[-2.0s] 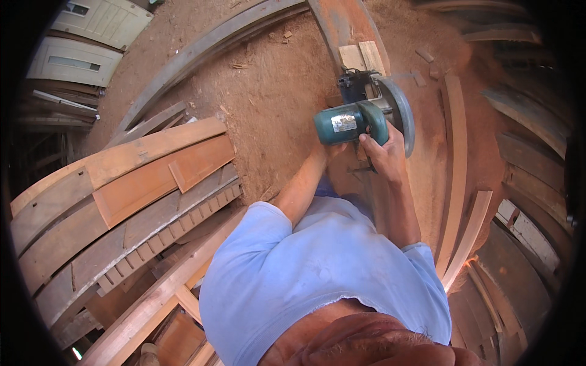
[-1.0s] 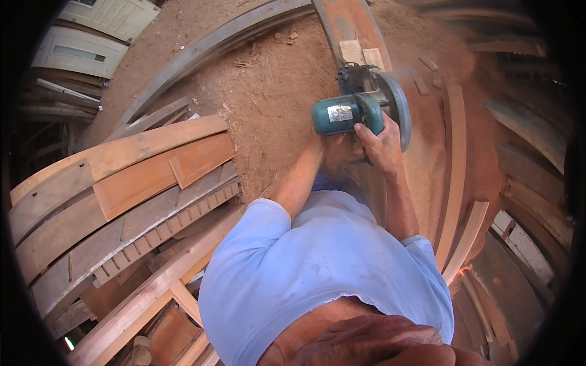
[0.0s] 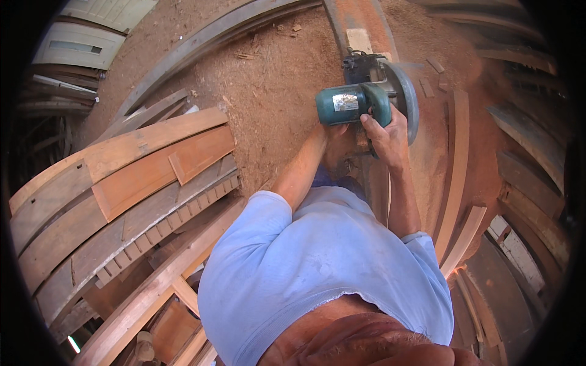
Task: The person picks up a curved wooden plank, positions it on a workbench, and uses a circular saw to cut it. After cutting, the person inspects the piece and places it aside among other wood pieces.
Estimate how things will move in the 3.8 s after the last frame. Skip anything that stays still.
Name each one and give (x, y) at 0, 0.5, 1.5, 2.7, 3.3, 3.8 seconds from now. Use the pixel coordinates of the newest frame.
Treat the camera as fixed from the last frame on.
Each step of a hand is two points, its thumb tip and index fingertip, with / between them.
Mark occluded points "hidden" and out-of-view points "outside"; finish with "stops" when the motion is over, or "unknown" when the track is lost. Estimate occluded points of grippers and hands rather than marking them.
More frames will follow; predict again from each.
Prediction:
teal circular saw: (366, 99) (365, 90) (360, 68) (354, 43) (344, 14) (298, 32)
right hand: (364, 115)/(366, 107) (362, 104)/(368, 104) (359, 86)/(360, 77) (356, 58)/(360, 56) (344, 15)/(348, 13) (291, 44)/(291, 30)

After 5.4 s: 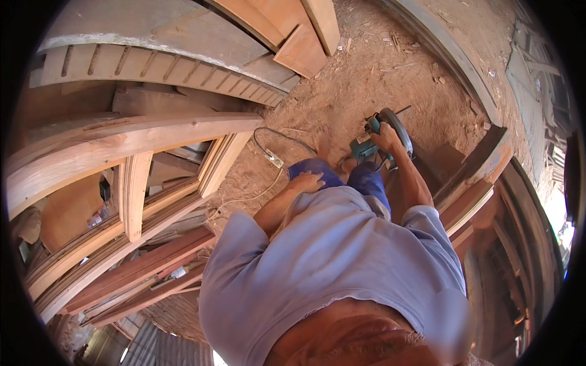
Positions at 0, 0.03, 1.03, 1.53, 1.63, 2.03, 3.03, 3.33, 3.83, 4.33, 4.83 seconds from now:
teal circular saw: (383, 137) (382, 134) (373, 84) (349, 90) stops
thin pale wooden strip: (471, 246) (471, 246) (471, 246) (471, 246) (471, 246) (471, 246) (471, 246) (445, 264) (443, 270) (448, 234) (460, 257)
left hand: (324, 185)/(323, 174) (324, 185)/(323, 173) (324, 169)/(312, 162) (321, 172)/(309, 165) (321, 172)/(308, 165) (325, 168)/(313, 161) (345, 127)/(342, 125) (411, 201)/(411, 190) (434, 225)/(430, 216) (421, 194)/(422, 193) (434, 223)/(434, 223)
right hand: (374, 135)/(380, 133) (372, 132)/(379, 129) (357, 95)/(358, 89) (334, 108)/(333, 100) (334, 110)/(332, 102) (330, 120)/(330, 115) (415, 240)/(423, 250) (416, 243)/(420, 248) (381, 267)/(378, 271) (375, 229)/(381, 235) (379, 225)/(376, 228)

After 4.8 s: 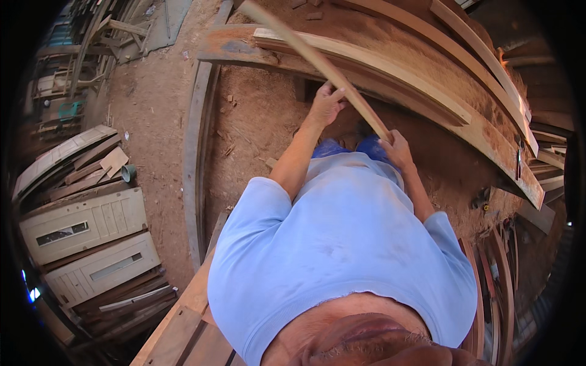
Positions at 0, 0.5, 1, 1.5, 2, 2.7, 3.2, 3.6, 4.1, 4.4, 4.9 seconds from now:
thin pale wooden strip: (337, 80) (426, 116) (458, 172) (480, 164) (491, 166) (505, 144) (475, 102) (467, 90) (463, 68) (460, 90) (469, 99)
left hand: (344, 87)/(346, 82) (366, 95)/(366, 70) (379, 101)/(382, 79) (402, 111)/(405, 89) (409, 102)/(398, 83) (427, 99)/(403, 94) (418, 98)/(395, 93) (433, 102)/(416, 98) (422, 99)/(408, 98) (424, 106)/(399, 102) (442, 110)/(427, 109)
right hand: (382, 142)/(388, 137) (418, 157)/(419, 164) (430, 201)/(423, 210) (454, 193)/(448, 198) (481, 184)/(478, 191) (493, 182)/(485, 189) (488, 145)/(485, 150) (481, 143)/(480, 148) (480, 127)/(480, 135) (482, 145)/(480, 153) (482, 143)/(480, 151)

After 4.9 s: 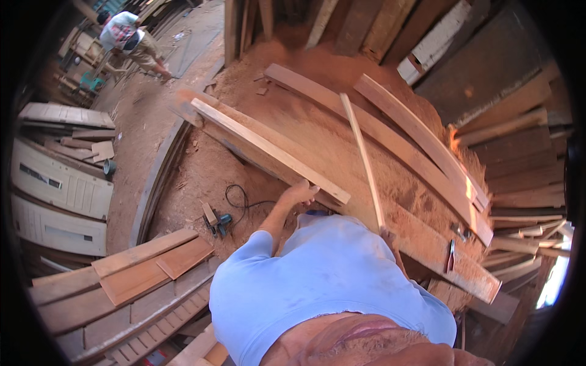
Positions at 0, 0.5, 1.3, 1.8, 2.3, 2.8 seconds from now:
thin pale wooden strip: (369, 174) (375, 162) (490, 239) (494, 279) (505, 280) (504, 293)
left hand: (316, 187)/(306, 185) (371, 147)/(378, 145) (486, 246)/(484, 247) (490, 290)/(486, 290) (500, 290)/(497, 289) (502, 299)/(497, 300)
right hand: (380, 221)/(380, 230) (392, 218)/(389, 223) (440, 328)/(439, 323) unknown

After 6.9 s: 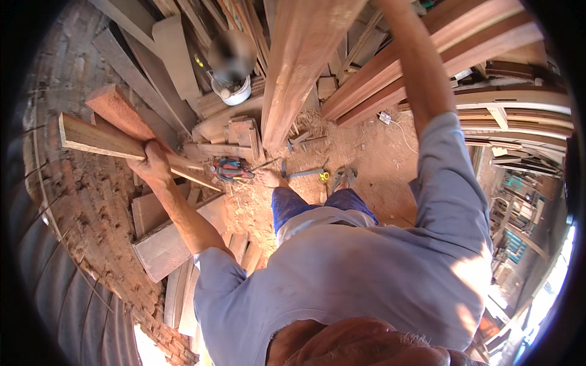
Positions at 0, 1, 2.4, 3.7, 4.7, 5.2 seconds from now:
thin pale wooden strip: (146, 153) (499, 176) (486, 218) (493, 218) (504, 139) (499, 122)
reddish-brown wooden slat: (139, 130) (511, 163) (487, 217) (494, 216) (504, 139) (499, 123)
left hand: (147, 143)/(148, 137) (521, 193)/(519, 177) (475, 200)/(477, 196) (492, 207)/(495, 198) (504, 143)/(504, 138) (501, 126)/(500, 117)

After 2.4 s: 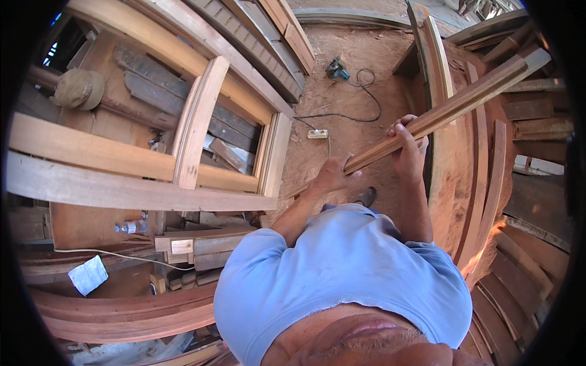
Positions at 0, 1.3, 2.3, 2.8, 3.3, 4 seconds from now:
thin pale wooden strip: (403, 142) (411, 33) (248, 40) (232, 51) (236, 69) hidden
reddish-brown wooden slat: (403, 135) (408, 29) (250, 37) (233, 48) (236, 66) hidden
left hand: (360, 177)/(354, 157) (387, 46)/(367, 30) (258, 33)/(249, 37) (236, 43)/(223, 51) (244, 61)/(239, 66) (264, 67)/(263, 69)
right hand: (399, 128)/(404, 119) (389, 39)/(394, 34) (335, 55)/(333, 53) (343, 61)/(346, 61) (354, 70)/(358, 71) (350, 70)/(352, 73)

